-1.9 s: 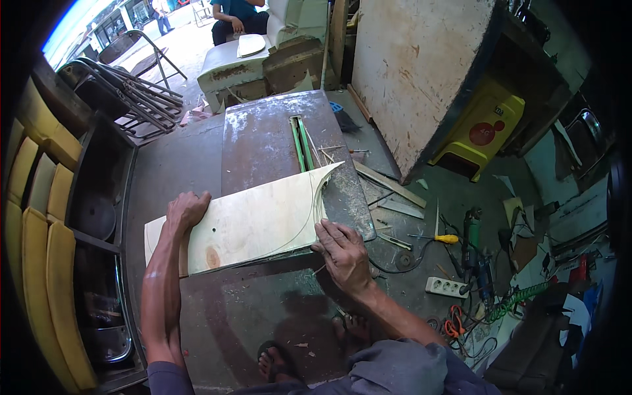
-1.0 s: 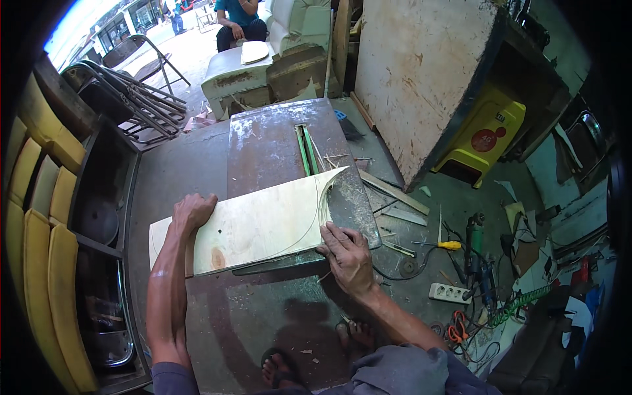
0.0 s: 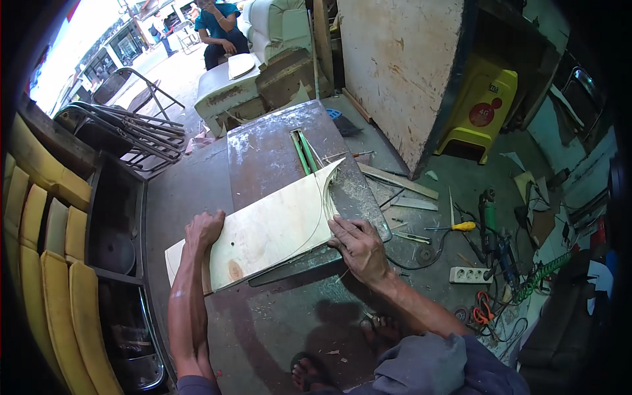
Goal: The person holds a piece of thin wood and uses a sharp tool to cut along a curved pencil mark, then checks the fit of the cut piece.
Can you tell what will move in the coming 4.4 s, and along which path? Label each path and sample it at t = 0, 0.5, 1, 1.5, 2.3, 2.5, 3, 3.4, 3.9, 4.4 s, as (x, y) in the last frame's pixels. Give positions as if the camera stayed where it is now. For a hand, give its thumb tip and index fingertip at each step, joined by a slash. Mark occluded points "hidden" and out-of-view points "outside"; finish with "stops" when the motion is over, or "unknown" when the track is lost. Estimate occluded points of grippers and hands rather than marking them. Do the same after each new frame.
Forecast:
stack of thin plywood boards: (259, 233) (259, 231) (261, 230) (261, 228) (259, 227) (258, 226) (258, 223) (258, 223) (257, 217) (259, 213)
left hand: (220, 210)/(210, 223) (218, 211)/(209, 223) (221, 210)/(211, 222) (221, 208)/(213, 220) (220, 207)/(210, 218) (219, 206)/(209, 217) (219, 204)/(210, 216) (218, 204)/(209, 216) (218, 200)/(208, 212) (219, 198)/(208, 210)
right hand: (332, 243)/(333, 222) (333, 240)/(330, 225) (334, 238)/(331, 223) (334, 234)/(332, 219) (334, 230)/(329, 216) (332, 228)/(329, 214) (333, 226)/(329, 211) (334, 223)/(328, 210) (332, 218)/(326, 205) (330, 215)/(327, 203)

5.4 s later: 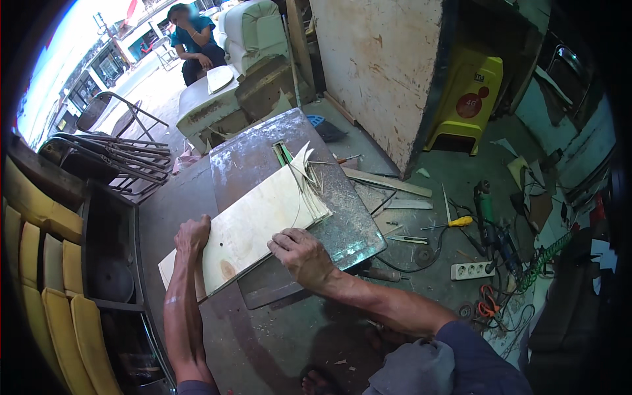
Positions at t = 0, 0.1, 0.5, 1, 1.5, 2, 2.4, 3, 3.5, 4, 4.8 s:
stack of thin plywood boards: (244, 226) (243, 225) (241, 213) (237, 207) (225, 225) (214, 249) (215, 253) (225, 269) (235, 288) (251, 270) (252, 258)
long plywood offcut strips: hidden hidden hidden (304, 175) (304, 175) (302, 172) (301, 162) (313, 169) (372, 172) stops
left hand: (204, 215)/(195, 229) (204, 214)/(195, 227) (203, 205)/(195, 218) (204, 196)/(197, 208) (187, 216)/(185, 230) (175, 247)/(176, 263) (175, 253)/(177, 270) (178, 271)/(182, 288) (205, 269)/(201, 293) (220, 248)/(209, 273) (220, 238)/(208, 262)
right hand: (281, 255)/(275, 243) (280, 252)/(276, 242) (274, 240)/(271, 230) (271, 227)/(268, 212) (326, 220)/(323, 209) (323, 183)/(325, 176) (317, 174)/(317, 166) (336, 172)/(335, 160) (319, 258)/(314, 243) (293, 284)/(278, 271) (291, 273)/(276, 262)

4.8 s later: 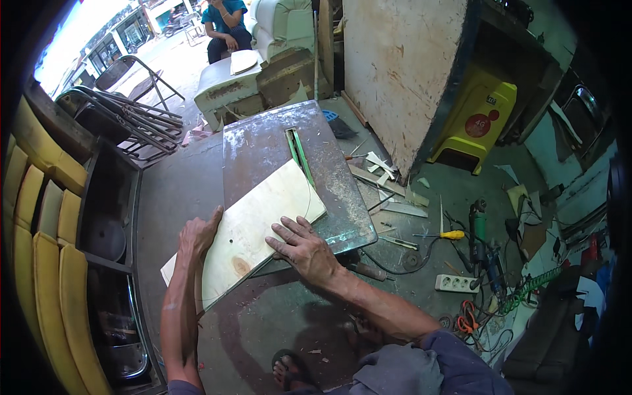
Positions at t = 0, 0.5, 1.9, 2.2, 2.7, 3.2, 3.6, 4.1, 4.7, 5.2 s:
stack of thin plywood boards: (248, 232) (246, 229) (243, 220) (246, 217) (245, 214) (245, 208) (245, 204) (241, 199) (245, 197) (238, 200)
left hand: (220, 208)/(204, 230) (221, 205)/(204, 227) (219, 197)/(204, 220) (221, 196)/(206, 218) (221, 194)/(205, 215) (221, 187)/(205, 208) (221, 184)/(205, 204) (220, 180)/(204, 201) (216, 177)/(204, 200) (210, 181)/(200, 205)
right hand: (283, 251)/(271, 238) (280, 248)/(269, 233) (275, 240)/(266, 223) (276, 237)/(269, 220) (278, 238)/(266, 227) (276, 229)/(264, 219) (276, 224)/(264, 213) (276, 219)/(265, 205) (327, 178)/(326, 165) (318, 173)/(316, 165)

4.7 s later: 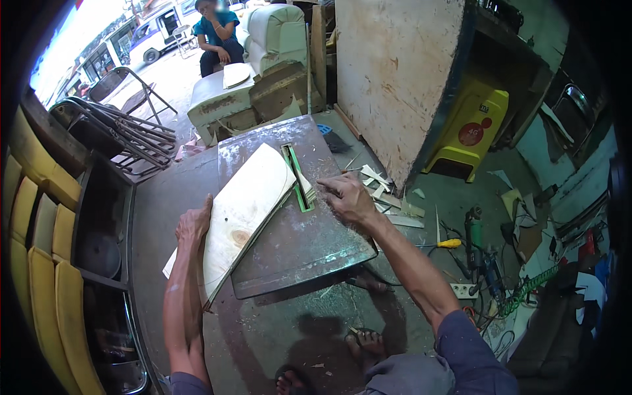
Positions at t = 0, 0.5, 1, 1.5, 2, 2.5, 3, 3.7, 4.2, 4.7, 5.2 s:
stack of thin plywood boards: (238, 214) (231, 218) (232, 218) (229, 218) (228, 219) (234, 260) (257, 279) (262, 280) (260, 280) (259, 273) (256, 270)
small plywood offcut wedges: (306, 188) (300, 183) (302, 179) (319, 158) (307, 159) hidden hidden hidden hidden hidden hidden
left hand: (208, 195)/(196, 218) (202, 199)/(192, 223) (203, 200)/(193, 224) (204, 200)/(194, 224) (202, 203)/(192, 226) (208, 249)/(200, 273) (230, 269)/(219, 295) (287, 237)/(267, 207) (286, 236)/(266, 206) (290, 229)/(273, 200) (289, 225)/(272, 197)
right hand: (321, 194)/(319, 181) (311, 189)/(309, 181) (312, 193)/(309, 174) (315, 178)/(313, 165) (312, 173)/(311, 164) (318, 228)/(318, 215) (290, 305)/(291, 304) (284, 305)/(279, 309) (283, 308)/(277, 307) (283, 300)/(275, 300) (281, 296)/(274, 299)

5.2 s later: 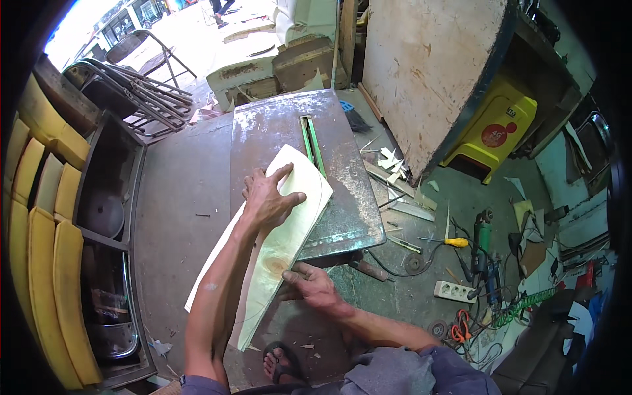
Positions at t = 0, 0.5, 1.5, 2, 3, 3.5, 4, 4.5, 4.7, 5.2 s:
stack of thin plywood boards: (263, 242) (261, 240) (260, 236) (261, 234) (268, 232) (265, 231) (268, 229) stops
left hand: (301, 200)/(288, 169) (300, 197)/(287, 166) (302, 191)/(290, 162) (303, 189)/(291, 160) (303, 191)/(293, 163) (301, 190)/(292, 162) (303, 190)/(292, 162) (303, 187)/(292, 159) stops
right hand: (284, 272)/(277, 273) (283, 269)/(277, 274) (285, 261)/(280, 270) (286, 258)/(283, 270) (281, 279)/(308, 264) (251, 286)/(286, 272) (254, 283)/(290, 268) (253, 279)/(289, 265) stops

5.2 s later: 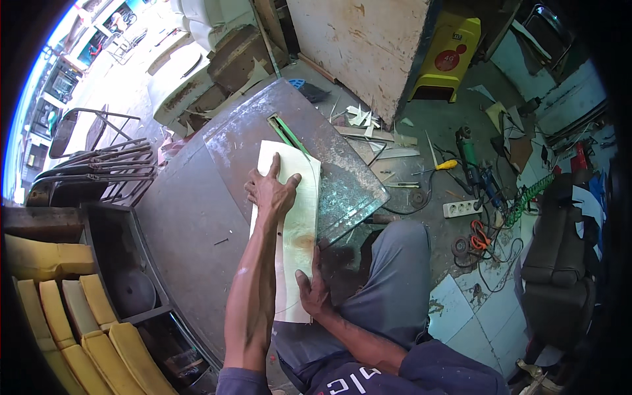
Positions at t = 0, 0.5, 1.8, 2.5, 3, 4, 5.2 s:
stack of thin plywood boards: (286, 227) (283, 223) (275, 207) (271, 211) (270, 212) (271, 212) (275, 210)
small plywood corner offcuts: hidden hidden (307, 152) (303, 154) (301, 134) (297, 128) hidden
left hand: (298, 178)/(276, 157) (295, 174)/(274, 153) (281, 156)/(259, 139) (279, 161)/(257, 144) stops
right hand: (298, 273)/(320, 247) (296, 268)/(315, 243) (301, 268)/(309, 245) (311, 157)/(307, 149) (313, 147)/(307, 139) (311, 137)/(307, 131) (309, 132)/(307, 119)

